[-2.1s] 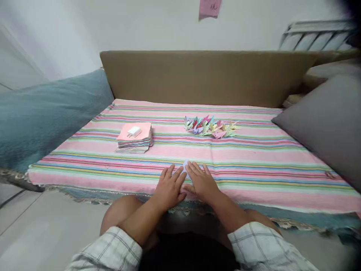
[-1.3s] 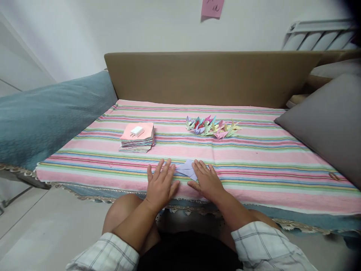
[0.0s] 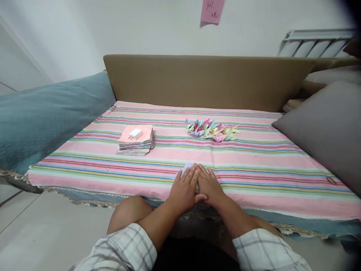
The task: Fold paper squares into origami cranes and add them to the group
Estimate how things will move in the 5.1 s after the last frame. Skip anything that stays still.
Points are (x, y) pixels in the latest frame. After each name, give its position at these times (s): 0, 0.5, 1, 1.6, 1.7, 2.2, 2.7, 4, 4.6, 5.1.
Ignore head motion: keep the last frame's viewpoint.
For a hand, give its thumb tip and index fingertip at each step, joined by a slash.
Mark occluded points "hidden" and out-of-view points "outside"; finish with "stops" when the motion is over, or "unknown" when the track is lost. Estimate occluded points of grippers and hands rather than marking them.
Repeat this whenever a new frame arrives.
lavender folded origami paper: (187, 167) (192, 174) (190, 169) (185, 174) (186, 173) (188, 174) (187, 174) (193, 172) (190, 172) (188, 168)
left hand: (207, 196)/(199, 171) (196, 196)/(190, 175) (189, 193)/(191, 175) (186, 193)/(182, 175) (187, 190)/(187, 174) (189, 196)/(190, 171) (182, 200)/(189, 178) (194, 186)/(193, 169) (191, 173)/(192, 170) (187, 167)/(185, 165)
right hand: (192, 184)/(191, 168) (193, 186)/(197, 167) (181, 193)/(183, 170) (187, 187)/(188, 170) (187, 185)/(188, 170) (190, 184)/(188, 170) (195, 179)/(190, 169) (196, 168)/(199, 167) (196, 169)/(200, 157) (193, 171)/(198, 155)

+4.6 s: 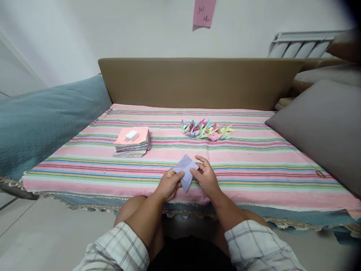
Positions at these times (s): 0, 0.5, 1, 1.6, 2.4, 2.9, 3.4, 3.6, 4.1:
left hand: (187, 172)/(187, 169) (183, 166)/(181, 165) (176, 171)/(175, 166) (173, 174)/(173, 172) (178, 175)/(180, 172) stops
right hand: (191, 168)/(195, 157) (188, 170)/(193, 155) (189, 170)/(186, 163) (189, 172)/(186, 171) (188, 174)/(184, 169) stops

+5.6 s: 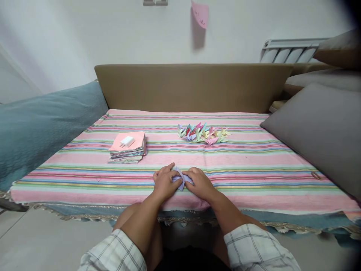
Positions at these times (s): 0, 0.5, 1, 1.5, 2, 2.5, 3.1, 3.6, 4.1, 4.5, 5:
left hand: (180, 181)/(181, 178) (184, 197)/(181, 181) (182, 189)/(184, 185) (182, 190)/(181, 183) (183, 191)/(182, 176) (185, 187)/(185, 177) (190, 186)/(188, 182) (188, 184)/(186, 180) (186, 181)/(186, 179) (183, 181)/(182, 181) (175, 180)/(177, 170)
right hand: (186, 182)/(181, 173) (186, 182)/(182, 174) (187, 182)/(182, 173) (186, 184)/(182, 173) (187, 184)/(182, 175) (188, 181)/(185, 177) (190, 171)/(192, 170) (190, 172)/(189, 169) (190, 173)/(188, 171) (190, 172)/(185, 169) (188, 174)/(181, 171)

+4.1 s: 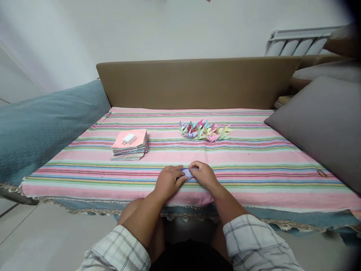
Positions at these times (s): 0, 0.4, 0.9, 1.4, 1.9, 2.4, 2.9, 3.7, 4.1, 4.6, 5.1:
lavender folded origami paper: (187, 173) (186, 175) (183, 176) (180, 176) stops
left hand: (186, 178)/(187, 176) (184, 178)/(183, 178) (176, 176)/(178, 167) (174, 174)/(175, 172) (169, 171)/(176, 168) (176, 183)/(177, 180) (177, 177)/(175, 170) (167, 178)/(174, 177) (179, 185)/(179, 178) (179, 181)/(176, 180) (176, 180)/(171, 182)
right hand: (191, 169)/(188, 168) (191, 169)/(186, 166) (189, 171)/(182, 168) (187, 172)/(181, 168) (186, 172)/(180, 170) (186, 172)/(180, 171) (186, 171)/(180, 170) (189, 171)/(184, 172) (189, 171)/(184, 171) (184, 178)/(184, 178) (184, 177)/(184, 179)

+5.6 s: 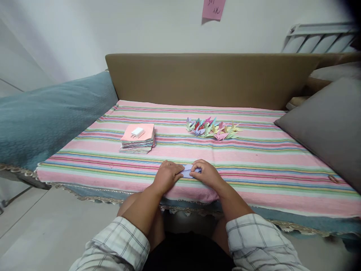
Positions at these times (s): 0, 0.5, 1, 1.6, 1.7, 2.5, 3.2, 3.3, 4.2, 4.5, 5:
lavender folded origami paper: (187, 171) (188, 171) (191, 172) (193, 170) stops
left hand: (183, 175)/(186, 169) (182, 174)/(185, 169) (183, 175)/(191, 169) (189, 189)/(195, 174) (189, 189)/(195, 174) (189, 188)/(194, 174) (189, 188)/(195, 173) (189, 188)/(195, 173) (194, 189)/(197, 175) stops
right hand: (191, 173)/(191, 172) (191, 171)/(193, 169) (191, 171)/(192, 172) (204, 170)/(196, 171) (205, 170)/(197, 172) (205, 168)/(202, 166) (199, 165)/(199, 161) (199, 167)/(197, 162) (204, 170)/(199, 169) (205, 168)/(200, 169) (202, 169)/(202, 169)

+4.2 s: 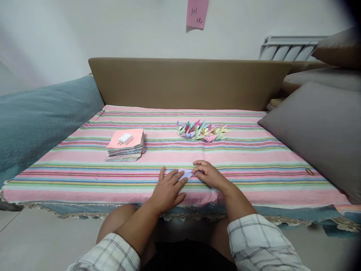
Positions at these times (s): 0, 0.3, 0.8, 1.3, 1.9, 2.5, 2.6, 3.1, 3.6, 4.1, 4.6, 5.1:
right hand: (196, 174)/(191, 174) (198, 172)/(192, 173) (194, 173)/(194, 173) (193, 172)/(194, 174) (195, 166)/(196, 169) (195, 171)/(192, 170) (195, 172)/(192, 170) (196, 172)/(191, 172) (192, 174)/(193, 162) (192, 174)/(193, 159) (192, 181)/(183, 171) (183, 192)/(183, 172)

